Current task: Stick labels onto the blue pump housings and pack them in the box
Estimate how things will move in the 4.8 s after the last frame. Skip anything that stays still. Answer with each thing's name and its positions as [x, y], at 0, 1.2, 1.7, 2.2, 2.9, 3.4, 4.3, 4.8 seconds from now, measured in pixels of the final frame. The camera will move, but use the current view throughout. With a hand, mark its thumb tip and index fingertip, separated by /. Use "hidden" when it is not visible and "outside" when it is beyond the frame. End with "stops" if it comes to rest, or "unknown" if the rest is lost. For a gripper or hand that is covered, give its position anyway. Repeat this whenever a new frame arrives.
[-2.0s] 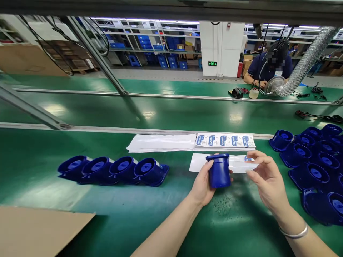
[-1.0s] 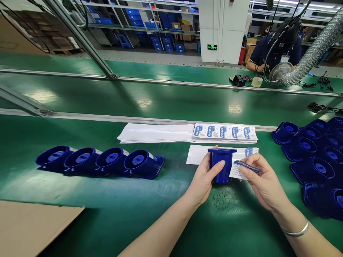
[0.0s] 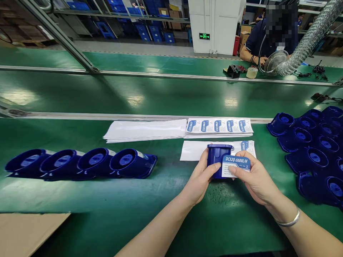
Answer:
blue pump housing: [219, 162] [220, 162] [219, 162] [220, 162] [218, 165] [219, 159] [218, 162] [222, 171]
blue and white product label: [236, 167] [236, 166] [236, 167] [237, 167] [233, 171] [237, 162] [231, 168] [230, 178]
left hand: [220, 161]/[217, 144] [221, 161]/[215, 144] [228, 166]/[221, 145] [228, 166]/[220, 146] [222, 158]/[214, 146] [230, 175]/[214, 144] [224, 165]/[219, 150] [224, 178]/[222, 157]
right hand: [230, 168]/[235, 164] [231, 167]/[236, 164] [231, 166]/[235, 163] [231, 167]/[235, 164] [227, 170]/[232, 168] [237, 160]/[237, 159] [238, 163]/[249, 174] [241, 165]/[249, 183]

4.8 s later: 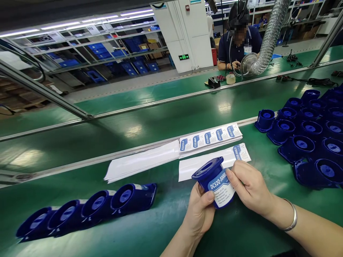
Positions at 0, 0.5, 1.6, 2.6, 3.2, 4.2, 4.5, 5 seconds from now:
blue pump housing: [214, 183] [215, 185] [230, 184] [231, 180] [209, 176] [202, 181] stops
blue and white product label: [222, 188] [221, 193] [229, 189] [229, 183] [213, 180] [213, 188] [214, 186] [216, 182]
left hand: [214, 191]/[214, 169] [210, 193]/[217, 173] [222, 180]/[233, 173] [232, 186]/[236, 175] [207, 179]/[209, 164] [218, 202]/[206, 167] [218, 200]/[207, 167] [216, 195]/[207, 167]
right hand: [229, 173]/[239, 189] [227, 173]/[223, 176] [233, 164]/[232, 148] [228, 158]/[229, 149] [232, 156]/[222, 154] [232, 174]/[227, 166] [230, 176]/[227, 167] [225, 177]/[225, 177]

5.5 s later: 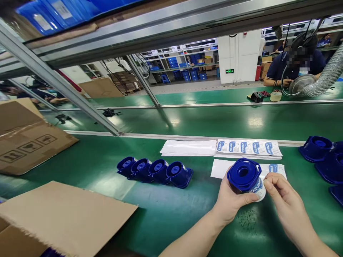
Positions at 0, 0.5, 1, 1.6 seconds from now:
blue pump housing: [247, 180] [245, 176] [253, 188] [250, 185]
blue and white product label: [258, 189] [254, 183] [257, 196] [258, 191]
left hand: [261, 200]/[245, 168] [249, 184]/[244, 168] [255, 196]/[252, 175] [257, 188]/[251, 171]
right hand: [266, 183]/[266, 190] [266, 177]/[266, 181] [262, 188]/[272, 204] [268, 187]/[273, 203]

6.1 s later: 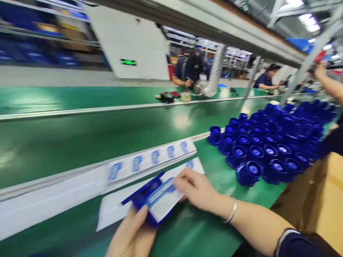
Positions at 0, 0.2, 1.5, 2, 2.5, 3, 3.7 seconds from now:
blue pump housing: [153, 200] [154, 207] [156, 217] [155, 220] [160, 215] [170, 218] [175, 208]
blue and white product label: [165, 199] [166, 205] [163, 222] [161, 228] [160, 221] [167, 224] [170, 214]
left hand: [143, 199]/[152, 182] [136, 206]/[150, 185] [148, 225]/[158, 199] [142, 228]/[158, 202] [142, 210]/[165, 198] [161, 201]/[183, 202] [174, 212]/[180, 194]
right hand: [169, 185]/[176, 189] [174, 186]/[183, 196] [172, 199]/[185, 210] [170, 203]/[180, 213] [187, 178]/[181, 186] [180, 189]/[164, 186] [178, 185]/[181, 166]

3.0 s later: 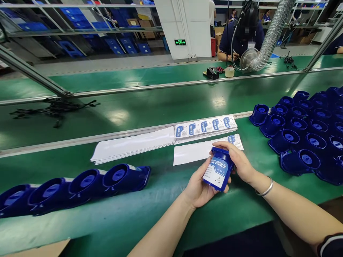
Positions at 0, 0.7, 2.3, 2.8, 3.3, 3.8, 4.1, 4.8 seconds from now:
blue pump housing: [218, 170] [221, 165] [218, 160] [217, 160] [216, 160] [216, 176] [215, 177] [217, 174]
blue and white product label: [216, 173] [217, 167] [214, 159] [213, 161] [213, 162] [214, 180] [214, 181] [215, 177]
left hand: [211, 156]/[227, 163] [221, 167]/[224, 156] [217, 160]/[216, 151] unknown
right hand: [229, 151]/[214, 146] [224, 148]/[226, 134] [220, 146]/[220, 134] unknown

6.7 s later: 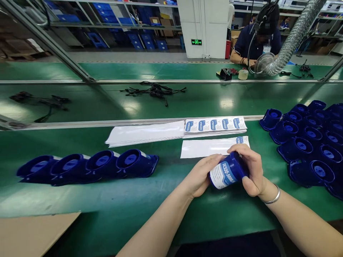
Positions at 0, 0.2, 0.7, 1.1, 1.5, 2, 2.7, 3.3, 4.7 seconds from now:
blue pump housing: [227, 171] [228, 175] [227, 173] [229, 170] [228, 172] [229, 168] [232, 171] [230, 168] [223, 158]
blue and white product label: [222, 176] [223, 180] [224, 177] [225, 172] [225, 176] [226, 170] [229, 176] [227, 170] [220, 156]
left hand: [221, 154]/[229, 157] [226, 159]/[229, 162] [231, 167]/[230, 165] [238, 185]/[230, 163] [225, 157]/[231, 161] [238, 181]/[232, 160] [228, 162]/[232, 159] [239, 182]/[232, 157] [231, 169]/[212, 143]
right hand: [242, 179]/[238, 152] [243, 186]/[237, 157] [241, 173]/[235, 149] [238, 167]/[236, 144] [244, 172]/[240, 147] [243, 163]/[240, 140] [249, 171]/[243, 146] [245, 164]/[241, 141] [237, 147]/[236, 134]

